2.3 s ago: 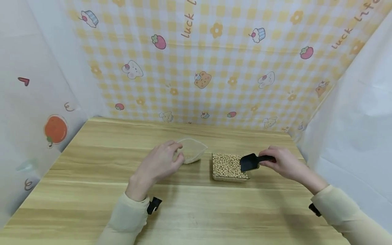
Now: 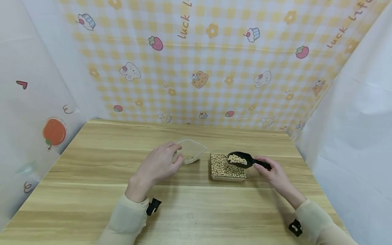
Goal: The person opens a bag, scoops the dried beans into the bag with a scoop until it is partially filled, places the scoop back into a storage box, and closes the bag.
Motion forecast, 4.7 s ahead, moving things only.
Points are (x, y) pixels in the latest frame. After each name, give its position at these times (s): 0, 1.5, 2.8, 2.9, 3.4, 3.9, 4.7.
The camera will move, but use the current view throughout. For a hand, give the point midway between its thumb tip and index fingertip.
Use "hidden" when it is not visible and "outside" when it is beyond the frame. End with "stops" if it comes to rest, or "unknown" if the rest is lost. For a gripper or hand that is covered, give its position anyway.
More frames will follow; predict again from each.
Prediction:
black plastic scoop: (244, 161) (209, 145) (200, 143) (198, 142) (204, 133) (234, 130) (250, 158)
clear zip bag: (190, 151) (187, 156) (187, 159) (188, 158) (187, 153) stops
right hand: (253, 163) (218, 145) (206, 142) (205, 141) (211, 132) (241, 130) (255, 157)

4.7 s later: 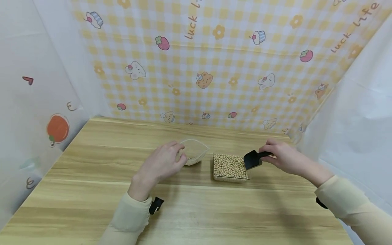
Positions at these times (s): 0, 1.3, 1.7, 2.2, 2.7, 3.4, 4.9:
black plastic scoop: (254, 159) (247, 163) (244, 165) (240, 165) (240, 163) (244, 154) (205, 148)
clear zip bag: (193, 152) (194, 152) (195, 152) (194, 152) (194, 152) (194, 152) (190, 161)
right hand: (259, 158) (250, 163) (248, 167) (244, 166) (248, 166) (253, 158) (214, 149)

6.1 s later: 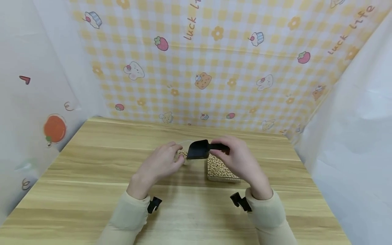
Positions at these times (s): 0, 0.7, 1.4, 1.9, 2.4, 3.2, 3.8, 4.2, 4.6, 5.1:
black plastic scoop: (202, 149) (228, 154) (247, 163) (243, 163) (238, 164) (237, 164) (235, 164) (235, 164) (234, 164) (237, 161)
right hand: (208, 151) (238, 153) (252, 164) (246, 164) (243, 164) (241, 166) (240, 166) (240, 165) (239, 165) (245, 163)

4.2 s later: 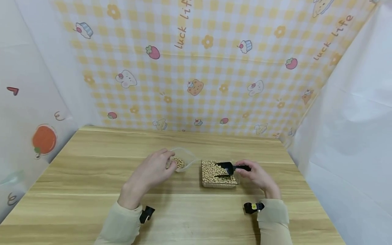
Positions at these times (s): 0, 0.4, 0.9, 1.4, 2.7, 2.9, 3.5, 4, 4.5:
black plastic scoop: (229, 169) (229, 169) (231, 166) (234, 159) (195, 157) (194, 158) (191, 158) (215, 150) (234, 166)
clear zip bag: (183, 159) (182, 159) (182, 160) (182, 161) (180, 167) (180, 167) (176, 160) (181, 157) (182, 157)
right hand: (234, 170) (233, 170) (239, 167) (242, 162) (204, 160) (202, 161) (196, 162) (223, 155) (239, 166)

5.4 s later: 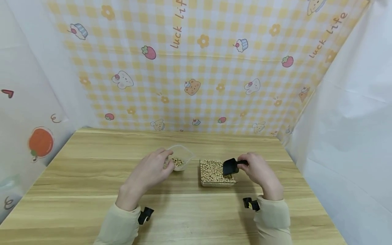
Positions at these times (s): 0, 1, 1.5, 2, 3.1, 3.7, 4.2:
right hand: (236, 166) (231, 168) (230, 169) (228, 168) (232, 168) (235, 166) (238, 162)

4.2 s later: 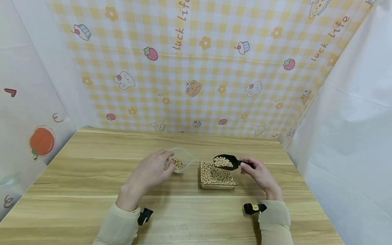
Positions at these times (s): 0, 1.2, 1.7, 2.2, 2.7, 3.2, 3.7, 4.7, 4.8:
black plastic scoop: (230, 163) (197, 157) (190, 159) (190, 160) (207, 156) (229, 166) (235, 173) (229, 172) (229, 172)
clear zip bag: (181, 160) (177, 164) (177, 167) (176, 163) (180, 161) stops
right hand: (239, 164) (208, 158) (198, 162) (196, 165) (218, 160) (236, 165) (240, 172) (233, 172) (233, 172)

